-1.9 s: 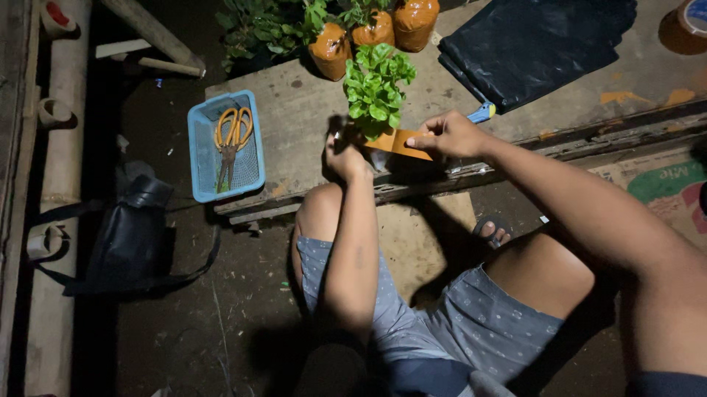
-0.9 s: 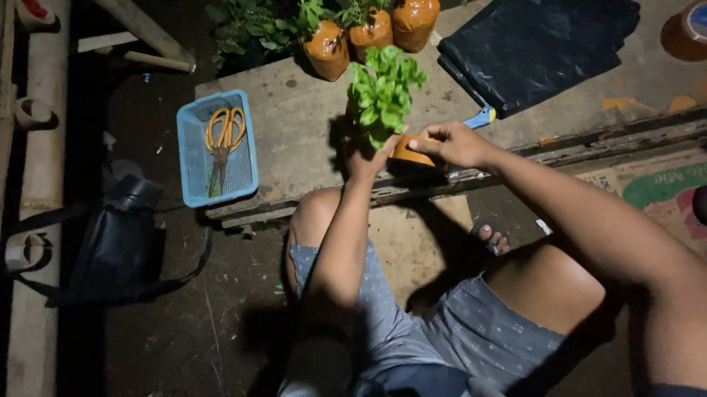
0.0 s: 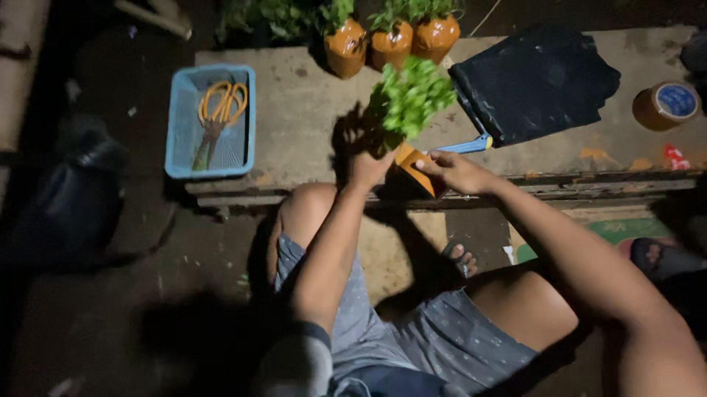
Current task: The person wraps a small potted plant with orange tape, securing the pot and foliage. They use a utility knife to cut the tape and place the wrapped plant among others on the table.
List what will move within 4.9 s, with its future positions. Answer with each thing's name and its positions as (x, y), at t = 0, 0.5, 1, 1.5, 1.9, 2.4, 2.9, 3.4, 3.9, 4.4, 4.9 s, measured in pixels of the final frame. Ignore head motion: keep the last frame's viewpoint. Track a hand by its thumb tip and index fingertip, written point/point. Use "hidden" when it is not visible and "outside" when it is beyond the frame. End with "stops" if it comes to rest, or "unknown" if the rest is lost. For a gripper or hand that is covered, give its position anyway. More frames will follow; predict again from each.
leafy plant in partly taped bag pot: (400, 116) (405, 117) (405, 117) (405, 117) (405, 117) (405, 117) (405, 117) (405, 117) (391, 108) (379, 127) (353, 127)
roll of orange tape: (421, 174) (424, 177) (423, 175) (422, 178) (417, 179) (421, 179) (430, 237) (418, 248) (388, 261) (398, 356) (271, 338)
blue utility knife: (464, 147) (462, 137) (459, 127) (439, 137) (464, 128) (486, 118) (458, 131) stops
left hand: (397, 142)/(379, 120) (431, 178)/(407, 158) (434, 179)/(406, 157) (432, 177)/(406, 156) (431, 174)/(406, 155) (429, 176)/(421, 151) (436, 245)/(448, 216) (427, 261)/(446, 230) (396, 276)/(417, 242) (401, 383)/(422, 318) (273, 373)/(272, 280)
right hand: (420, 164)/(419, 171) (449, 149)/(448, 142) (463, 143)/(460, 125) (447, 138)/(425, 136) (463, 149)/(464, 152) (451, 143)/(457, 139) (421, 159)/(413, 164) (404, 162)/(392, 128) (363, 148)/(356, 125) (367, 170)/(366, 166) (348, 158)/(350, 122)

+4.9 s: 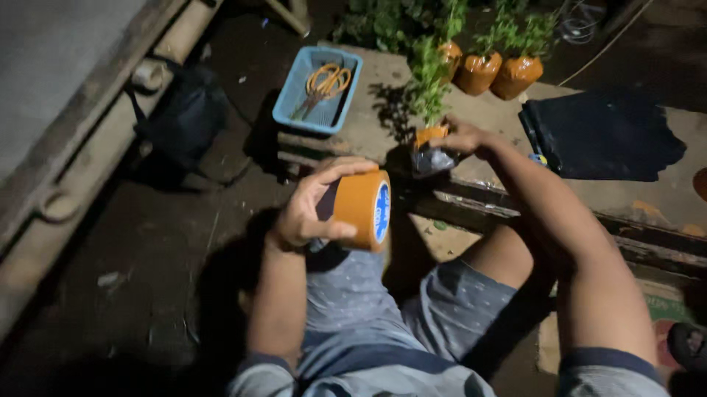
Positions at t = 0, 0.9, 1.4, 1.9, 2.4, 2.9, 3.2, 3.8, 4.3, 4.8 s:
leafy plant in partly taped bag pot: (431, 127) (396, 127) (393, 123) (400, 109) (406, 102) stops
roll of orange tape: (356, 210) (303, 129) (333, 174) (354, 147) (404, 175) (418, 180) (418, 172) (420, 171) (415, 175) (413, 174)
left hand: (350, 233)/(370, 169) (300, 136)/(294, 93) (336, 186)/(322, 134) (357, 155)/(349, 115) (391, 147)/(390, 134) (404, 122)/(395, 106) (409, 117)/(402, 101) (405, 119)/(386, 93) (439, 105)/(439, 79) (418, 101)/(401, 73)
right hand: (422, 145)/(430, 122) (408, 137)/(408, 116) (390, 168)/(406, 116) (399, 157)/(391, 121) (392, 195)/(403, 176) (419, 180)/(418, 187) (419, 171)/(418, 176) (421, 170)/(420, 173) (414, 175)/(414, 179) (412, 174)/(412, 178)

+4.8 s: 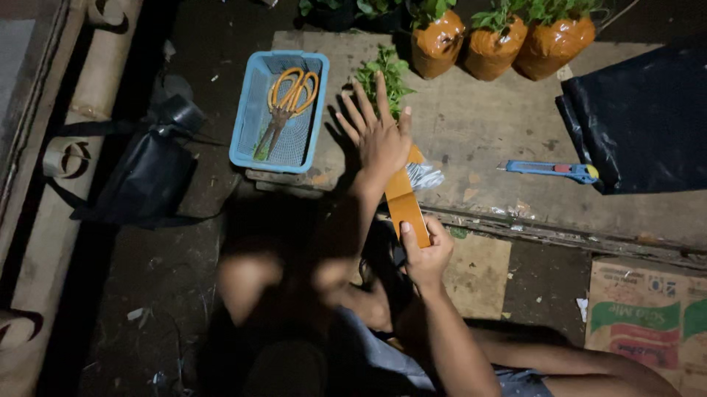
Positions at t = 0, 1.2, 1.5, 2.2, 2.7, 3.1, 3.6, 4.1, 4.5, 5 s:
leafy plant in partly taped bag pot: (400, 124) (356, 160) (351, 161) (345, 174) (386, 205) (392, 178) (350, 184) (368, 189) (392, 171) (401, 173)
roll of orange tape: (408, 221) (401, 237) (403, 243) (395, 244) (371, 250) (452, 219) (450, 209) (443, 249) (442, 240) (451, 245)
left hand: (408, 109)/(378, 74) (348, 167)/(381, 167) (345, 171)/(381, 169) (336, 232)/(358, 216) (353, 191)/(359, 166) (374, 196)/(373, 178) (368, 218)/(374, 177) (368, 229)/(382, 177) (406, 207)/(406, 168) (408, 210)/(408, 170)
right hand: (406, 222)/(407, 225) (395, 254)/(406, 247) (401, 256)/(410, 251) (391, 255)/(399, 246) (375, 256)/(370, 231) (390, 243)/(402, 221) (394, 253)/(430, 207) (432, 252)/(432, 234) (443, 239)/(439, 239) (479, 243)/(462, 238)

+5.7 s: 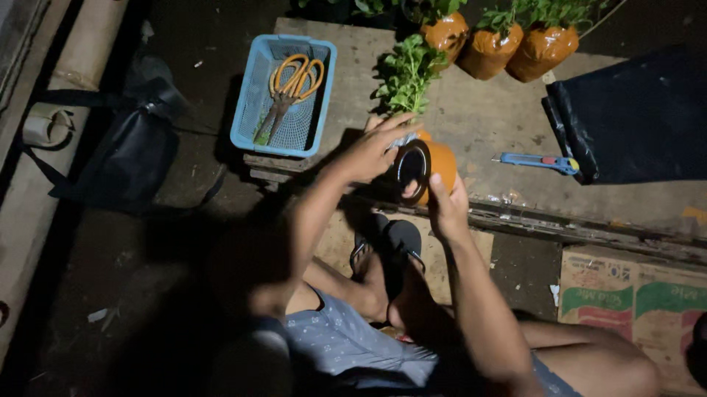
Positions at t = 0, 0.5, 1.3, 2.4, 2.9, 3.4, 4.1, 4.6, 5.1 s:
leafy plant in partly taped bag pot: (407, 116) (376, 116) (406, 159) (417, 153) stops
roll of orange tape: (425, 172) (430, 163) (436, 100) (433, 104) (418, 103) (396, 103) stops
blue utility knife: (538, 162) (538, 162) (538, 162) (538, 162) (538, 162) (538, 162) (417, 199) (443, 176) (508, 168)
left hand: (396, 155)/(419, 125) (411, 181)/(415, 130) (427, 175)/(413, 150) (417, 142)/(410, 120) (414, 151)/(398, 73) (412, 144)/(395, 93) (412, 146)/(399, 108) stops
right hand: (436, 175)/(422, 171) (430, 172)/(436, 159) (400, 130)/(439, 97) (436, 137)/(433, 114) (421, 132)/(416, 122) (493, 167)/(504, 123) (416, 191)/(411, 191) (450, 162)/(445, 163) (446, 156)/(463, 139)

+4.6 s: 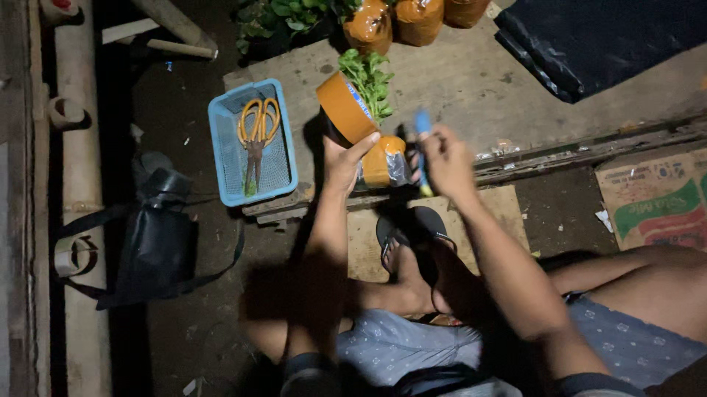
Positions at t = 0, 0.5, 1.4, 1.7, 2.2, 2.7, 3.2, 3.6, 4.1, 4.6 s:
roll of orange tape: (347, 109) (349, 109) (338, 99) (322, 95) (311, 103) (445, 218) (427, 234) (437, 198) (466, 178) (471, 171)
blue utility knife: (423, 152) (482, 117) stops
left hand: (376, 137)/(350, 107) (382, 134)/(353, 106) (369, 123)/(310, 103) (355, 116)/(293, 102) (352, 127)/(309, 105) (419, 248)/(429, 177) (388, 242)/(391, 201) (348, 188)/(331, 161) (388, 181)/(394, 127) (402, 169)/(376, 132)
right hand: (423, 136)/(420, 138) (415, 133)/(424, 110) (376, 148)/(398, 132) (378, 154)/(373, 144) (379, 149)/(378, 130) (453, 234)/(437, 198) (450, 257)/(441, 228) (453, 221)/(463, 195) (458, 201)/(486, 188) (467, 203)/(482, 176)

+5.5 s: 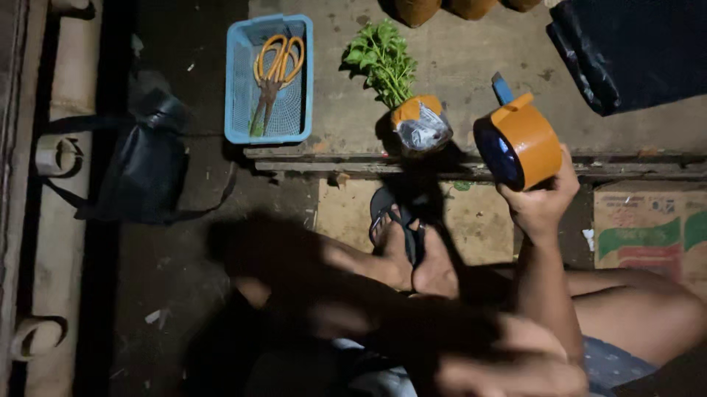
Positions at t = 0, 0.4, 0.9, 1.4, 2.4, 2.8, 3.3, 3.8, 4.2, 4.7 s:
roll of orange tape: (518, 144) (512, 156) (475, 174) (479, 180) (483, 176) (439, 198) (426, 194) (424, 189) (444, 183) (445, 178)
left hand: (400, 284)/(376, 269) (559, 282)/(536, 260) (450, 183)/(441, 131) (436, 142)/(440, 134) (447, 145)/(442, 116) (393, 113)/(388, 89) (391, 102)/(385, 98) (389, 94)/(386, 99) (407, 89)/(401, 91) (419, 83)/(412, 87)
right hand: (494, 175)/(522, 155) (495, 179)/(522, 164) (468, 196)/(499, 184) (476, 200)/(504, 188) (476, 196)/(506, 181) (437, 192)/(439, 192) (425, 192)/(423, 194) (419, 195)/(416, 189) (442, 177)/(441, 185) (444, 169)/(442, 179)

